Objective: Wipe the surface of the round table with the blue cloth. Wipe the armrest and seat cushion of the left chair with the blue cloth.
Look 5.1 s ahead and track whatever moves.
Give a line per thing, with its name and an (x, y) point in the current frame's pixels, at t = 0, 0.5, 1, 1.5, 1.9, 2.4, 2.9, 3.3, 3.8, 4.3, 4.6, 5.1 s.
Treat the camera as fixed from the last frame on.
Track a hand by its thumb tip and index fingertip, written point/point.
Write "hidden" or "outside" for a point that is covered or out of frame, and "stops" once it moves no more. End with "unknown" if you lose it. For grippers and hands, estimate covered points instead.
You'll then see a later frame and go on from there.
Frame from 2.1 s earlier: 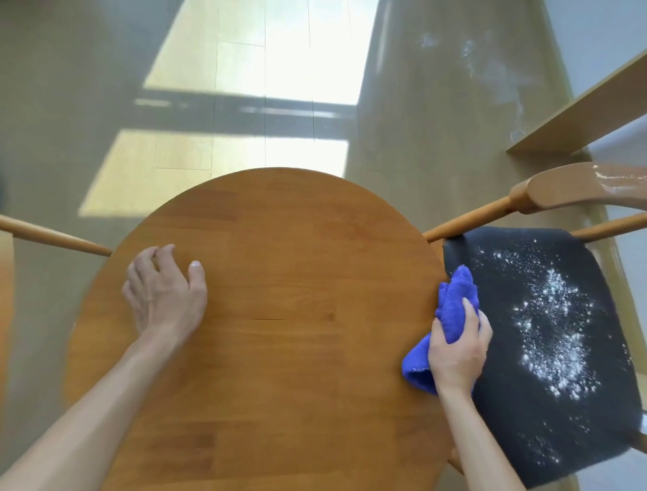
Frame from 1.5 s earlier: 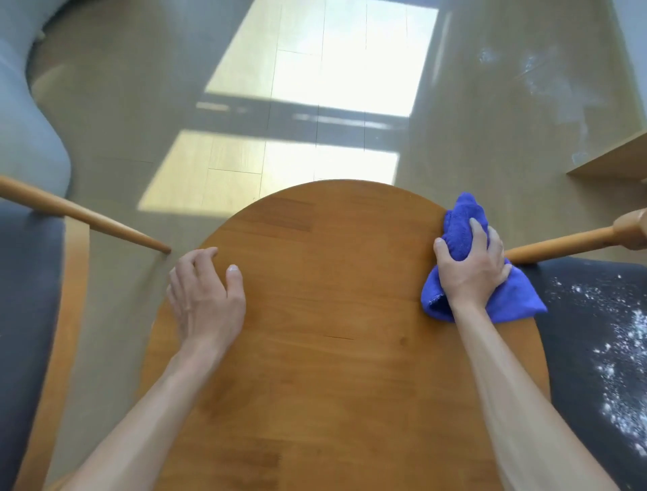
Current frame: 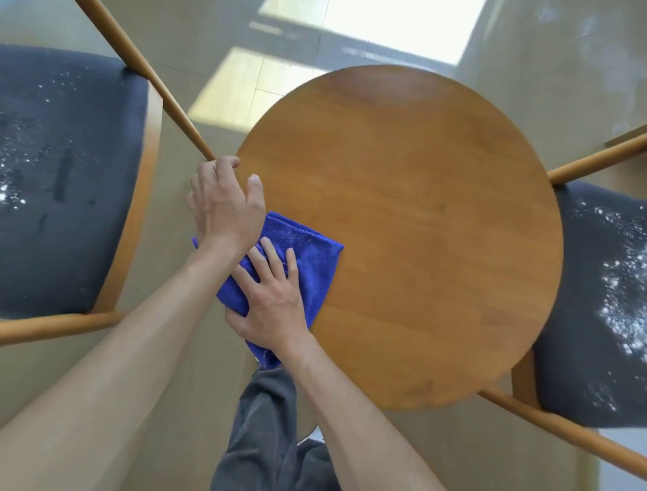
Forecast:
blue cloth: (305, 265) (368, 332) (496, 330) (540, 257) (531, 200) (456, 114) (290, 161) (271, 243) (177, 315) outside outside outside
left hand: (249, 173)/(236, 161) (320, 252)/(303, 235) (400, 250)/(383, 232) (409, 204)/(396, 188) (367, 157)/(358, 144) (281, 116)/(272, 104) (207, 128)/(197, 115) (163, 194)/(150, 182) outside outside outside outside
right hand: (232, 301)/(232, 262) (335, 391)/(334, 352) (469, 359)/(487, 327) (524, 257)/(554, 240) (515, 196)/(545, 184) (406, 117)/(433, 97) (231, 191)/(237, 160) (235, 292)/(224, 262) (155, 279)/(155, 253) outside outside outside

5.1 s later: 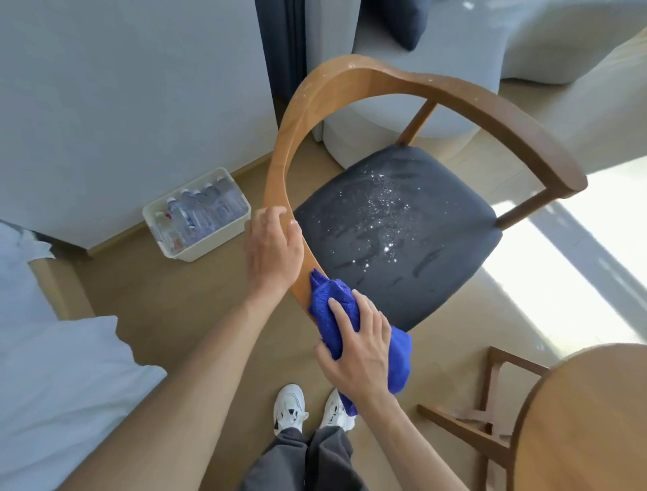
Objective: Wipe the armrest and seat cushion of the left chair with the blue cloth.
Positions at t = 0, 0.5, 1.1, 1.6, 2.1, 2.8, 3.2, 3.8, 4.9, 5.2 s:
blue cloth: (339, 319) (307, 269) (271, 193) (280, 142) (313, 71) (360, 79) (415, 90) (490, 121) (516, 264) (479, 185)
left hand: (289, 220)/(283, 211) (225, 216)/(221, 211) (219, 145)/(216, 145) (217, 113)/(217, 116) (244, 103)/(244, 106) (328, 38)/(322, 43) (369, 40)/(359, 44) (431, 48)/(418, 52) (465, 103)/(458, 104) (456, 151)/(454, 149)
right hand: (323, 338)/(331, 303) (278, 311)/(277, 278) (244, 222)/(250, 196) (252, 158)/(257, 141) (287, 85)/(295, 70) (363, 43)/(365, 39) (417, 69)/(425, 62) (493, 106)/(504, 100) (528, 249)/(533, 234) (493, 173)/(499, 152)

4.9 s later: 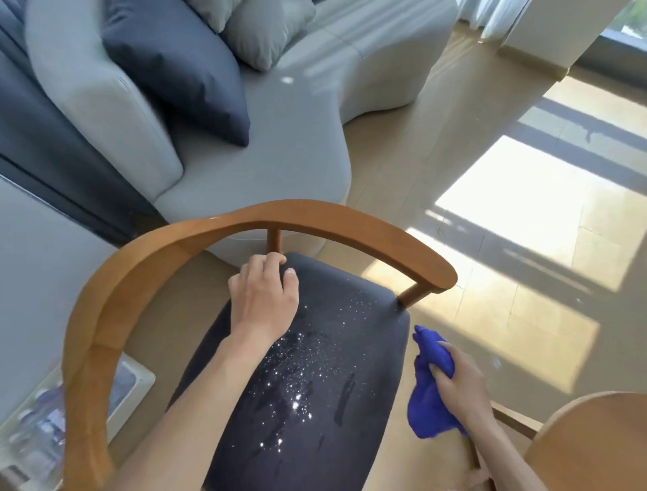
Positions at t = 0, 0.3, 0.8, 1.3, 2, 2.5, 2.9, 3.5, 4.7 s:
blue cloth: (429, 390) (343, 356) (306, 318) (295, 299) (307, 314) (300, 299) (291, 279) (285, 226) (258, 192)
left hand: (286, 265)/(284, 257) (304, 317)/(303, 308) (274, 293)/(267, 299) (244, 285)/(222, 264) (257, 293)/(264, 282) (253, 284)/(262, 278) (238, 261)/(244, 253) (177, 170)/(192, 164) (166, 45)/(149, 55)
right hand: (433, 365)/(431, 342) (353, 329)/(349, 305) (323, 303)/(334, 262) (354, 289)/(344, 254) (364, 275)/(357, 263) (365, 293)/(352, 279) (384, 287)/(391, 277) (391, 226)/(378, 212) (389, 138)/(406, 130)

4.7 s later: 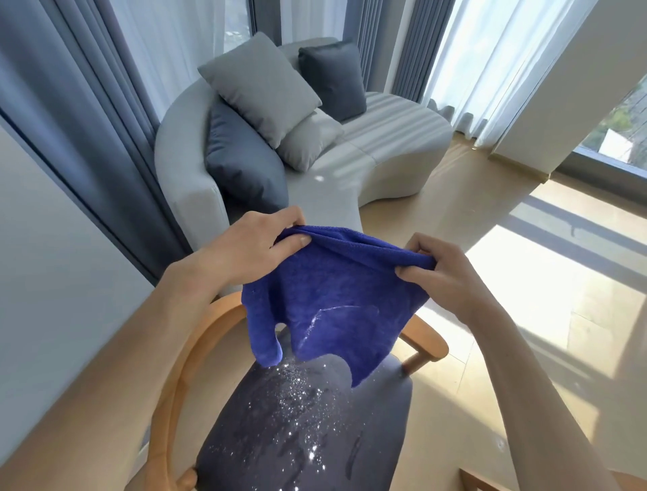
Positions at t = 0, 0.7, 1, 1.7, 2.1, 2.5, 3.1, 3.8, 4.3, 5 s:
blue cloth: (337, 294) (354, 286) (339, 292) (330, 311) (328, 307) (319, 288) (348, 297) (357, 298) (330, 303) (320, 299)
left hand: (308, 233)/(300, 236) (284, 255)/(273, 264) (283, 243)/(270, 261) (299, 264)/(263, 281) (289, 250)/(292, 276) (303, 241)/(325, 248) (293, 295)/(301, 253) (330, 305)/(347, 285) (324, 275)/(341, 253) (298, 261)/(321, 248)
right hand: (399, 271)/(407, 269) (420, 257)/(424, 252) (409, 258)/(411, 258) (375, 249)/(378, 265) (377, 252)/(385, 277) (300, 305)/(309, 263) (391, 267)/(352, 230) (406, 230)/(409, 192) (381, 267)/(378, 265) (368, 299)/(364, 265)

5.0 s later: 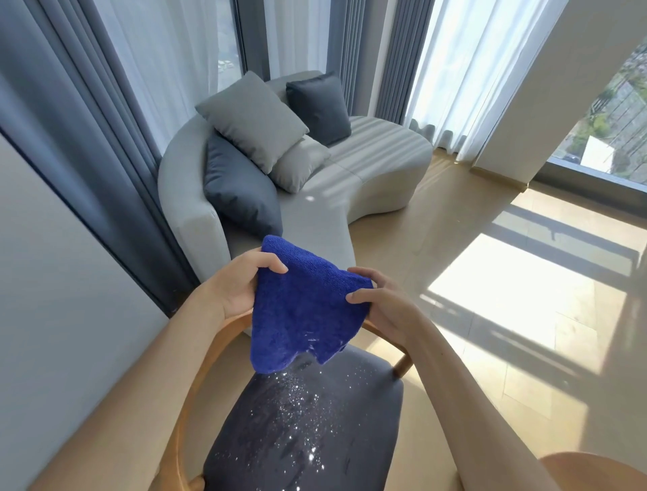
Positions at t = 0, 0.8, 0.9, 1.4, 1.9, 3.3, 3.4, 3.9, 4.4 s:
blue cloth: (306, 304) (318, 308) (317, 307) (313, 305) (317, 361) (342, 464) stops
left hand: (287, 273)/(304, 262) (274, 276)/(270, 258) (274, 272)/(273, 264) (276, 290)/(282, 282) (282, 342)/(291, 335) (311, 490)/(314, 486) (310, 473)/(313, 471) (286, 418)/(285, 410) (260, 397)/(257, 388)
right hand: (346, 303)/(343, 275) (353, 290)/(354, 278) (353, 290)/(350, 273) (347, 304)/(339, 292) (349, 367)/(350, 358) outside outside/(338, 478) outside/(321, 461) outside/(319, 456)

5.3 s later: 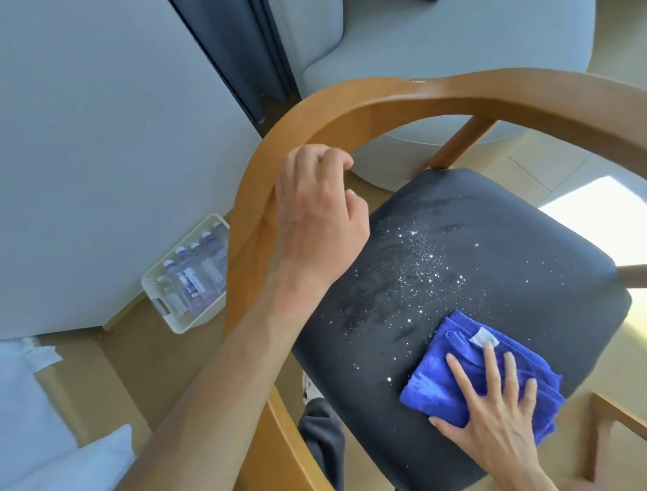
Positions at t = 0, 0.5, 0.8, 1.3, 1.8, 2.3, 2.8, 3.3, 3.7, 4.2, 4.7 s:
blue cloth: (478, 377) (481, 372) (473, 364) (436, 302) (427, 230) (350, 339) (352, 350) (495, 310) (592, 294) (499, 236) (385, 273)
left hand: (347, 193)/(345, 172) (344, 178)/(333, 151) (348, 184)/(337, 154) (346, 184)/(336, 155) (342, 194)/(336, 162) (342, 192)/(337, 166) (334, 200)/(334, 183) (362, 191)/(355, 176) (424, 252)/(415, 226) (394, 261)/(377, 232) (364, 238)/(343, 220)
right hand: (435, 415)/(453, 357) (437, 394)/(448, 356) (429, 377)/(437, 345) (400, 306)/(410, 281) (374, 243)/(391, 222) (312, 376)/(319, 346) (336, 376)/(331, 354) (488, 321)/(494, 299) (569, 286)/(594, 278) (460, 228)/(488, 214) (333, 276)/(332, 252)

